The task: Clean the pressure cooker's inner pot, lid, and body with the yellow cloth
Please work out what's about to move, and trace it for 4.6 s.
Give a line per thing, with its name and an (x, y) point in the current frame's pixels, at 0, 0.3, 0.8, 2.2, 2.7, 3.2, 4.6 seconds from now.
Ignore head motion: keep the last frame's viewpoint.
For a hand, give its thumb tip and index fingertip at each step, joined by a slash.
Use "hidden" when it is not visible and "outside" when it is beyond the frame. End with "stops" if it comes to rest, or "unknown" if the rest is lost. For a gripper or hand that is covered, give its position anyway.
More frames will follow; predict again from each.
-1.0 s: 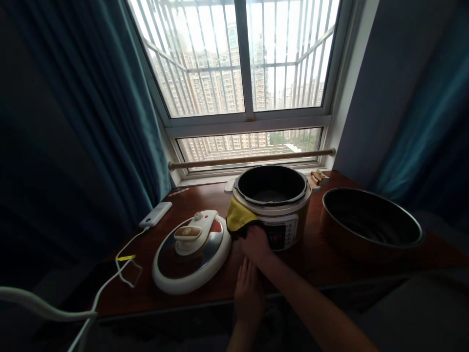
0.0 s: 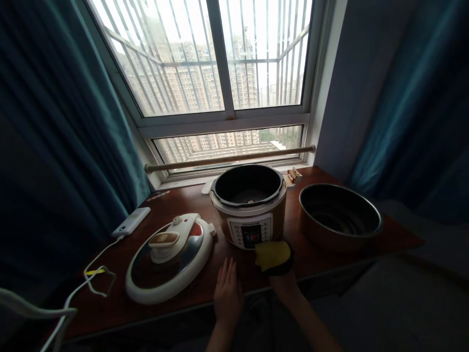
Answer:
yellow cloth: (282, 238) (287, 243) (296, 254) stops
copper-colored inner pot: (339, 217) (339, 217) (339, 217) (342, 214) (368, 192) (309, 134) (241, 168)
left hand: (234, 279)/(237, 262) (234, 279)/(238, 261) (250, 273)/(251, 255) (298, 211)/(299, 202) (274, 183)/(292, 170) (189, 133)/(205, 119) (173, 168)/(179, 166)

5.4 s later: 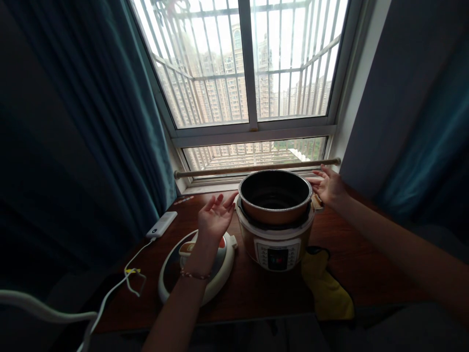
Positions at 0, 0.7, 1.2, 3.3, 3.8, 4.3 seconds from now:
pressure cooker lid: (196, 267) (196, 267) (196, 267) (199, 264) (179, 264) hidden
left hand: (218, 197)/(222, 196) (219, 202)/(223, 201) (220, 205)/(224, 204) (205, 247)/(199, 241) (174, 251)/(166, 243) unknown
right hand: (320, 167)/(316, 170) (317, 173)/(313, 177) (314, 174)/(310, 178) (343, 294)/(337, 282) (353, 292)/(347, 277) (338, 279)/(329, 267)

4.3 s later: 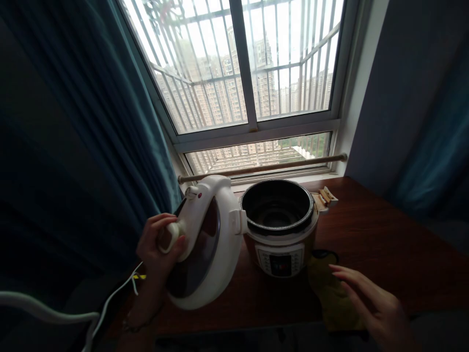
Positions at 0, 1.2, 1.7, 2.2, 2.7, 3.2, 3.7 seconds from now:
right hand: (345, 290)/(335, 276) (323, 195)/(317, 183) (321, 194)/(316, 180) (325, 186)/(320, 179) (334, 188)/(322, 182) stops

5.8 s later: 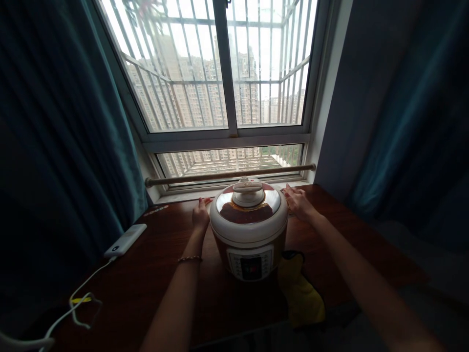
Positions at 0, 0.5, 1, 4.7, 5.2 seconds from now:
yellow cloth: (300, 290) (300, 290) (300, 290) (308, 299) (299, 297)
pressure cooker lid: (248, 208) (248, 208) (248, 208) (293, 206) (293, 206)
pressure cooker body: (250, 251) (250, 251) (249, 251) (289, 237) (289, 237)
left hand: (200, 196)/(211, 198) (201, 196)/(212, 198) (201, 197)/(211, 199) (198, 248)/(209, 238) (193, 260)/(204, 246)
right hand: (285, 195)/(282, 188) (297, 190)/(289, 187) (288, 198)/(284, 196) (309, 264)/(312, 261) (251, 275)/(259, 264)

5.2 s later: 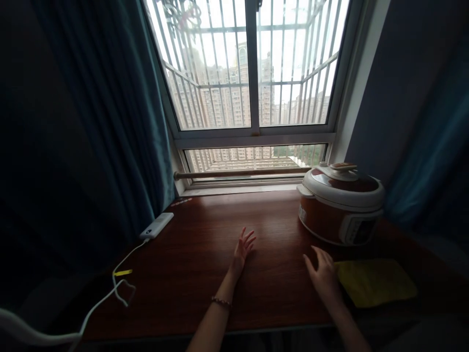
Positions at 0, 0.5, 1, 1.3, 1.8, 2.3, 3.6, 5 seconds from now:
left hand: (240, 237)/(246, 227) (253, 238)/(254, 228) (270, 236)/(276, 237) (259, 232)/(268, 232) (257, 231)/(270, 233) (275, 242)/(277, 241) stops
right hand: (306, 255)/(310, 247) (263, 242)/(264, 241) (269, 236)/(263, 246) (260, 248)/(261, 236) (263, 243)/(259, 247) unknown

